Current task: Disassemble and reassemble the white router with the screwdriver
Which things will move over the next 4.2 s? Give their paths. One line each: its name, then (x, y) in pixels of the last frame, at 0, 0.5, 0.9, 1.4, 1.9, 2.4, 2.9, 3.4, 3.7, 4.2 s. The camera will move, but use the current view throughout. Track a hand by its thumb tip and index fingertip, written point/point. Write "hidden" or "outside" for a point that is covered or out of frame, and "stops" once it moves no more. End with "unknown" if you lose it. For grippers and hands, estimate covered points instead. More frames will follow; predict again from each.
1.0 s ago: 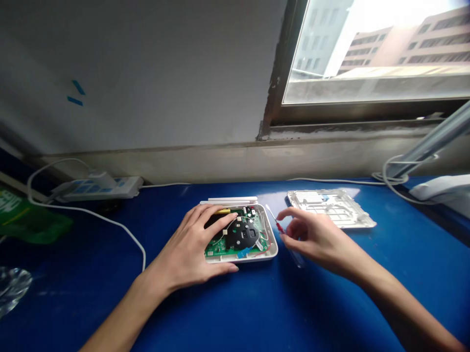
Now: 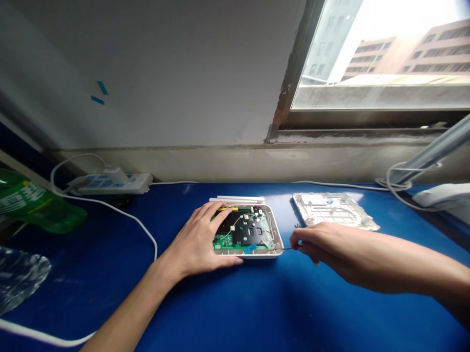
white router housing with antennas: (244, 232) (244, 233) (245, 233) (243, 234) (243, 235) (244, 240) (243, 242) (239, 248) stops
green circuit board: (242, 231) (242, 228) (243, 228) (240, 230) (239, 229) (239, 237) (239, 235) (232, 221) (226, 212) (234, 217)
clear-handled screwdriver: (295, 241) (297, 242) (313, 229) (283, 255) stops
left hand: (238, 262)/(234, 209) (231, 250)/(233, 210) (229, 249)/(232, 214) (231, 250)/(233, 214) (233, 250)/(231, 212) (231, 260)/(234, 214) (229, 254)/(232, 201) (219, 205)/(217, 191) (212, 200)/(208, 184) (218, 219)/(218, 190)

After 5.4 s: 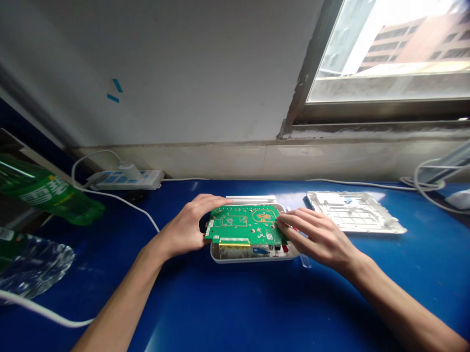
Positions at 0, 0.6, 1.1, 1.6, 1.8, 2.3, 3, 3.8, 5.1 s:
green circuit board: (246, 225) (247, 226) (246, 224) (246, 215) (248, 205) (238, 214) (245, 219) (245, 217) (253, 227)
blue fiber connector with thin cable: (260, 251) (260, 251) (260, 251) (260, 251) (260, 251) (260, 251) (260, 251) (260, 251) (308, 229)
left hand: (218, 230)/(234, 203) (219, 227)/(235, 203) (220, 218)/(231, 201) (220, 211)/(229, 204) (227, 214)/(228, 204) (228, 207)/(229, 197) (233, 209)/(235, 201) (230, 207)/(233, 201) (237, 219)/(238, 207)
right hand: (288, 229)/(282, 239) (290, 221)/(290, 233) (284, 224)/(281, 230) (282, 216)/(275, 216) (280, 213)/(283, 218) (281, 221)/(280, 227) (284, 226)/(283, 227) (275, 222)/(283, 218) (277, 216)/(275, 216)

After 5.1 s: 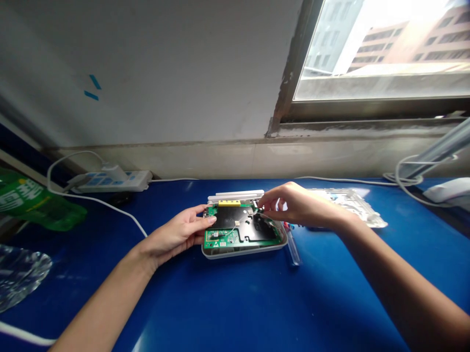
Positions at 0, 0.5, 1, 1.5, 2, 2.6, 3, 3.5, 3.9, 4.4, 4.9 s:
white router housing with antennas: (244, 236) (244, 236) (244, 236) (240, 223) (240, 220) (240, 218) (241, 224) (242, 228) stops
green circuit board: (240, 227) (241, 227) (241, 227) (241, 221) (240, 217) (240, 216) (241, 223) (241, 225) stops
left hand: (223, 219)/(226, 207) (223, 222)/(223, 209) (224, 222)/(223, 207) (222, 223)/(210, 198) (217, 230)/(213, 199) (220, 230)/(216, 192) (222, 240)/(217, 192) (223, 237)/(217, 196) (225, 241)/(219, 200) (223, 239)/(218, 198) (224, 237)/(217, 202)
right hand: (264, 215)/(262, 215) (266, 212)/(263, 211) (260, 207)/(260, 211) (258, 206)/(261, 210) (258, 203)/(258, 205) (259, 203)/(258, 205) (257, 207)/(256, 209) (257, 209)/(257, 211) (255, 211)/(256, 211) (257, 210)/(255, 211) (258, 211)/(258, 205)

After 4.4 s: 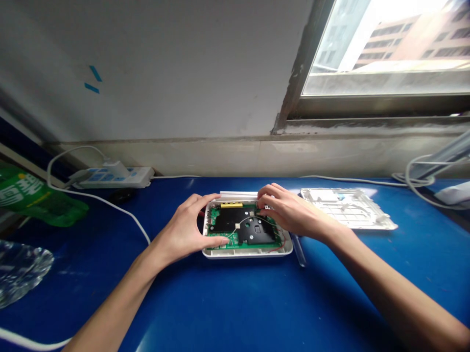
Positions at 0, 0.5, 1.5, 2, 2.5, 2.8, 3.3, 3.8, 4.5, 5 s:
white router housing with antennas: (247, 229) (246, 230) (247, 232) (260, 235) stops
green circuit board: (245, 226) (244, 227) (244, 229) (274, 242) stops
white perforated router cover: (348, 208) (348, 208) (348, 208) (348, 208) (339, 209) (339, 199) (245, 223) (226, 222) (226, 229) (216, 217)
blue fiber connector with thin cable: hidden hidden hidden (300, 229) (300, 229) (300, 229) (300, 229) (304, 224) (312, 213) (261, 200)
left hand: (227, 238)/(221, 196) (228, 236)/(221, 201) (227, 240)/(222, 202) (262, 227)/(266, 214) (299, 232)/(301, 226) (306, 220)/(304, 202) (226, 199)/(222, 181) (208, 199)/(210, 189) (212, 203)/(215, 196) (201, 196)/(203, 187)
right hand: (261, 209)/(259, 210) (262, 210)/(263, 204) (279, 226)/(277, 220) (311, 202)/(309, 203) (337, 206)/(334, 191) (341, 198)/(339, 186) (306, 195)/(302, 191) (286, 222)/(284, 223) (299, 226)/(299, 210) (261, 207)/(265, 203)

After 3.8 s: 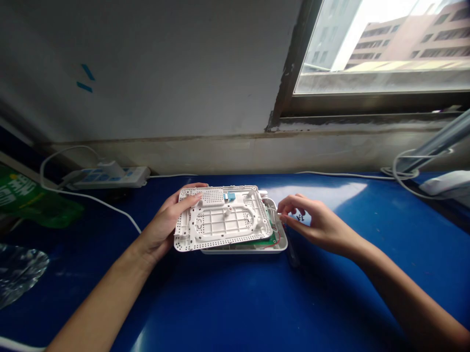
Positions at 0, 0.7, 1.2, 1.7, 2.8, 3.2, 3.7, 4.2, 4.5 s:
white perforated router cover: (222, 217) (222, 224) (213, 213) (213, 213) (216, 223) (228, 231) (217, 217) (219, 220) (218, 223)
blue fiber connector with thin cable: (297, 216) (304, 205) (256, 195) (241, 196) (233, 201) (233, 199) (233, 197) (233, 200) (233, 203)
left hand: (204, 195)/(206, 185) (208, 199)/(211, 192) (197, 192)/(200, 184) (198, 191)/(201, 185) (199, 193)/(206, 187) (212, 200)/(219, 193) (201, 193)/(206, 188) (204, 195)/(209, 189) (206, 196)/(212, 193)
right hand: (281, 215)/(279, 216) (291, 216)/(291, 202) (256, 201)/(260, 197) (246, 196)/(242, 196) (242, 201)/(242, 206) (232, 205)/(230, 209) (249, 203)/(244, 197) (245, 199)/(239, 200) (243, 203)/(238, 203)

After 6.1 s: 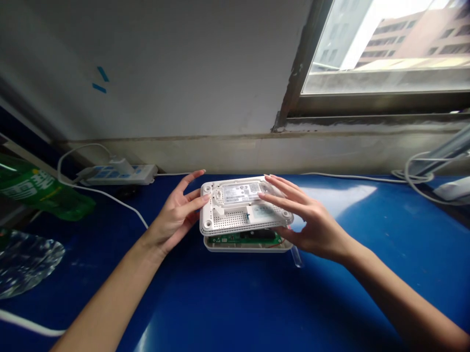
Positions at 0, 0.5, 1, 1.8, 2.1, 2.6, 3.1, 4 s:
white router housing with antennas: (247, 243) (247, 243) (246, 244) (247, 242) (247, 240) (244, 240) (256, 231) (255, 211)
white perforated router cover: (244, 204) (243, 217) (246, 219) (247, 221) (247, 219) (244, 222) (256, 225) (255, 205)
left hand: (214, 197)/(204, 171) (218, 200)/(213, 176) (218, 205)/(213, 193) (220, 206)/(213, 201) (218, 199)/(222, 198) (222, 198)/(229, 194) (223, 198)/(229, 192) (237, 219)/(235, 188)
right hand: (277, 221)/(260, 196) (280, 256)/(262, 206) (285, 260)/(264, 211) (280, 251)/(262, 211) (281, 252)/(263, 210) (281, 256)/(263, 208) (280, 196)/(271, 187) (280, 202)/(273, 191)

